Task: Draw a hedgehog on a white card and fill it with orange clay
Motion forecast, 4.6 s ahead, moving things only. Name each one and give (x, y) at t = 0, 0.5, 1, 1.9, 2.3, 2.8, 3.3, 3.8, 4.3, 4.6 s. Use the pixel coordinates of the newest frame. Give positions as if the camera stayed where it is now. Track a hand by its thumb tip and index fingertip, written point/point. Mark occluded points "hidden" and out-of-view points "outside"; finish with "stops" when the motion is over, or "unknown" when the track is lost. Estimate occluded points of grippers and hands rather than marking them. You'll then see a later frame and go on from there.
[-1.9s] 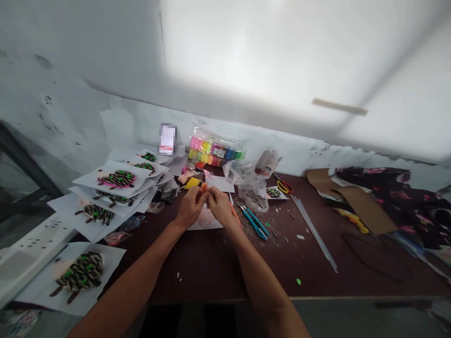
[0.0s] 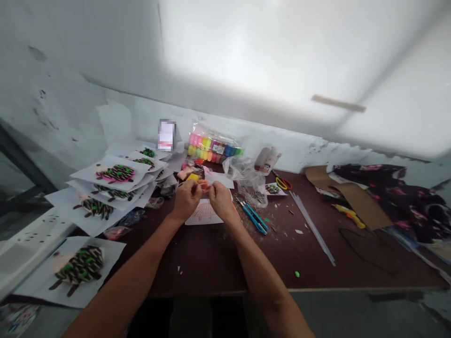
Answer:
orange clay packet: (204, 187) (201, 187) (201, 189) (199, 191) (198, 190) (194, 189) (191, 190) (195, 185) (203, 187) (203, 190)
small orange clay piece: hidden hidden hidden hidden hidden (212, 188) (208, 205) stops
left hand: (200, 185)/(198, 191) (205, 191)/(207, 180) (205, 192)/(207, 182) (203, 184)/(204, 182) (207, 187)/(205, 187) (201, 182)/(197, 182) (195, 177)/(194, 182) (199, 184)/(194, 179) (201, 189)/(201, 180) (195, 185)/(198, 177)
right hand: (211, 186)/(211, 193) (211, 187)/(211, 192) (209, 191)/(206, 186) (207, 191)/(207, 190) (205, 191)/(204, 190) (209, 189)/(209, 192) (209, 204)/(209, 204) (209, 204)/(207, 203) (212, 203)/(208, 200) (215, 198)/(210, 199)

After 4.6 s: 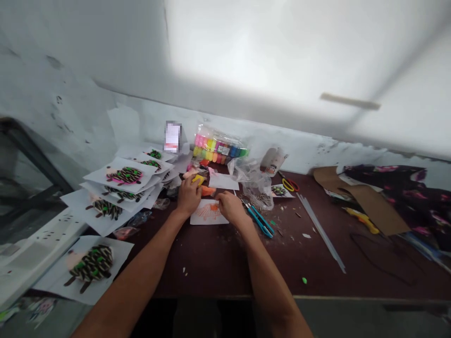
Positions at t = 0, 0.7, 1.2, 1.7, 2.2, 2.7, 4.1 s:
pale peach clay packet: (189, 175) (192, 166) (219, 184) (210, 193) (207, 193) stops
left hand: (200, 187)/(203, 179) (189, 179)/(195, 170) (213, 193)/(216, 189) (210, 189)/(207, 192) (211, 191)/(208, 185) (210, 192)/(208, 186) (211, 194)/(208, 191)
right hand: (220, 200)/(215, 201) (221, 195)/(216, 196) (225, 184)/(223, 187) (215, 191)/(217, 193) (215, 190)/(220, 196) (215, 192)/(215, 197) (210, 199)/(207, 193)

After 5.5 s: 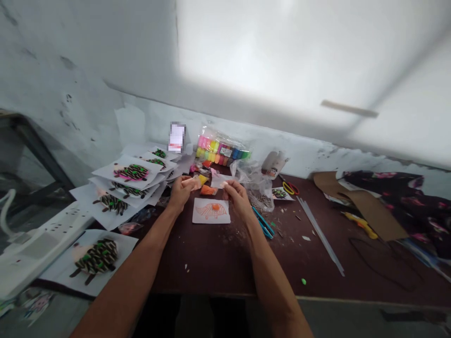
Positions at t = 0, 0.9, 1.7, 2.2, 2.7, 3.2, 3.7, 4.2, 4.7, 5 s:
pale peach clay packet: (192, 183) (183, 182) (184, 186) stops
white card with hedgehog drawing: (211, 211) (211, 211) (209, 216) (215, 228) (211, 233) (210, 235) (217, 228) stops
small pale peach clay piece: (225, 184) (224, 189) (215, 193) (220, 214) (218, 230) (213, 234) (216, 230) (212, 229) stops
left hand: (196, 181)/(191, 179) (197, 190)/(202, 192) (198, 200)/(202, 201) (200, 211)/(204, 214) (201, 215)/(206, 218) (203, 217)/(206, 216) (200, 216)/(202, 218) stops
right hand: (223, 185)/(223, 187) (225, 185)/(221, 188) (215, 190)/(215, 192) (220, 210)/(221, 211) (221, 229)/(219, 228) (213, 235)/(210, 231) (216, 229)/(213, 226) (213, 228)/(210, 227) (209, 229)/(207, 230) (208, 230)/(208, 232)

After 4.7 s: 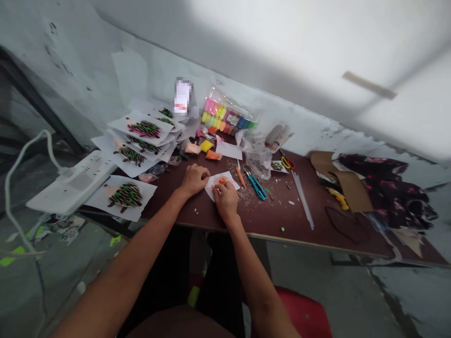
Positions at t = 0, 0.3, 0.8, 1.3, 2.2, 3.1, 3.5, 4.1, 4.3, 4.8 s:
small pale peach clay piece: (216, 187) (216, 186) (216, 187) (217, 185) (216, 185) (225, 188) (234, 184) (231, 179) (221, 181) (216, 185)
left hand: (206, 177)/(209, 178) (207, 177)/(209, 178) (207, 176)/(210, 177) (208, 181)/(214, 183) (215, 182)/(214, 183) (213, 183)/(214, 183) (214, 183)/(213, 183) (215, 183)/(212, 184) (215, 183)/(212, 184) (212, 180)/(212, 183)
right hand: (215, 186)/(212, 187) (214, 187)/(213, 189) (215, 187)/(214, 189) (216, 186)/(213, 185) (216, 188)/(213, 188) (227, 188)/(225, 190) (236, 185)/(235, 187) (233, 176)/(229, 179) (225, 182)/(221, 180) (214, 190)/(213, 192)

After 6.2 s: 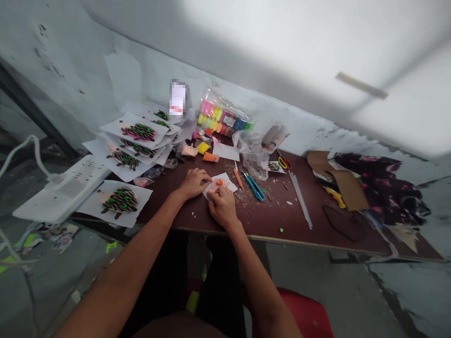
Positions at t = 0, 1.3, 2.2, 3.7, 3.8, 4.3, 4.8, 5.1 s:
right hand: (212, 199)/(207, 196) (212, 199)/(209, 195) (216, 198)/(211, 196) (215, 193)/(213, 187) (214, 194)/(211, 189) (212, 197)/(210, 196) (213, 197)/(211, 188) (212, 197)/(210, 190)

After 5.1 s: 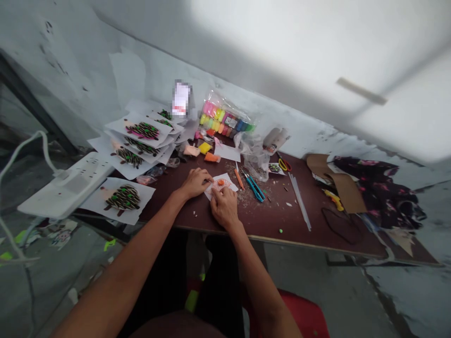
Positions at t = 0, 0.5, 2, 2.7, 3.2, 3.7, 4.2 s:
small pale peach clay piece: (214, 189) (212, 190) (216, 179) (214, 181) (215, 190) (209, 189) (206, 189)
right hand: (213, 196)/(211, 190) (211, 198)/(208, 194) (216, 181)/(213, 179) (216, 180)/(213, 184) (216, 191)/(212, 191) (215, 195)/(206, 190) (209, 195)/(204, 187)

